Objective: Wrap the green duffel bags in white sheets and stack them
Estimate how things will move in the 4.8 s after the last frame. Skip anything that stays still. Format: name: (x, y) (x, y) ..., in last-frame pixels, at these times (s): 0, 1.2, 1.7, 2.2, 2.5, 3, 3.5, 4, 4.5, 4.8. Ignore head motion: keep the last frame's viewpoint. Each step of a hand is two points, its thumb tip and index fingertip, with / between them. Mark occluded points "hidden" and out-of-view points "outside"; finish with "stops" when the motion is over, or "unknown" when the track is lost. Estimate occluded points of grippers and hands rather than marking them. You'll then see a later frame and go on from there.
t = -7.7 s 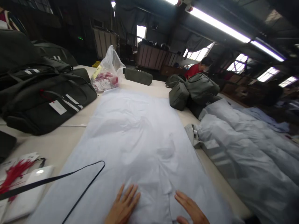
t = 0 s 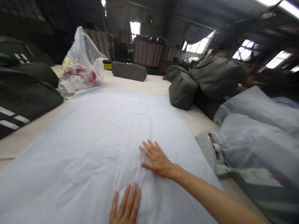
left hand: (141, 216)/(140, 194) (140, 211)/(138, 185) (140, 211)/(139, 186) (143, 215)/(142, 189) (144, 216)/(142, 189) (144, 221)/(142, 189) (145, 220)/(142, 189) (146, 190)/(141, 169) outside outside
right hand: (141, 162)/(139, 145) (221, 155)/(220, 159) (232, 162)/(232, 165) (237, 187)/(254, 198) (162, 163)/(164, 164) (139, 153)/(146, 155) (138, 146)/(140, 135) (129, 147)/(131, 134) (139, 221)/(132, 187) outside

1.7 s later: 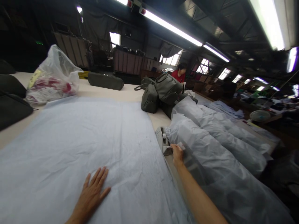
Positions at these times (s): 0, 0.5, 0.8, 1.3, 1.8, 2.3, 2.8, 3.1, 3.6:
left hand: (108, 188)/(108, 171) (109, 188)/(109, 171) (110, 189)/(109, 171) (110, 192)/(110, 171) (110, 191)/(109, 171) (112, 171)/(110, 159) outside outside outside
right hand: (170, 144)/(171, 146) (168, 156)/(174, 160) (122, 149)/(124, 150) (110, 149)/(115, 149) (108, 143)/(111, 135) (102, 145)/(104, 136) (101, 181)/(99, 165) outside outside

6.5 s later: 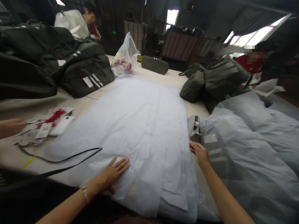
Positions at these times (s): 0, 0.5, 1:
right hand: (184, 143)/(184, 146) (117, 195)/(118, 198) (126, 193)/(129, 198)

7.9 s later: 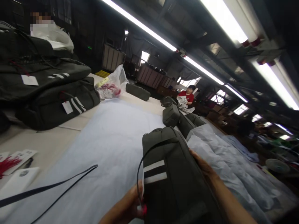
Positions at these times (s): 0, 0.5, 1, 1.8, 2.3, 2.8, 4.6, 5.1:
green duffel bag with white stripes: (173, 180) (172, 175) (142, 160) (126, 146) (133, 145) (134, 145) (131, 143) (130, 142)
black shoulder strap: (49, 187) (49, 187) (49, 187) (49, 187) (49, 187) outside outside outside
right hand: (190, 150)/(184, 155) (186, 158)/(180, 159) (149, 136)/(148, 136) (133, 125)/(136, 128) (128, 125)/(131, 126) (129, 126)/(131, 126) (158, 166)/(157, 166) unknown

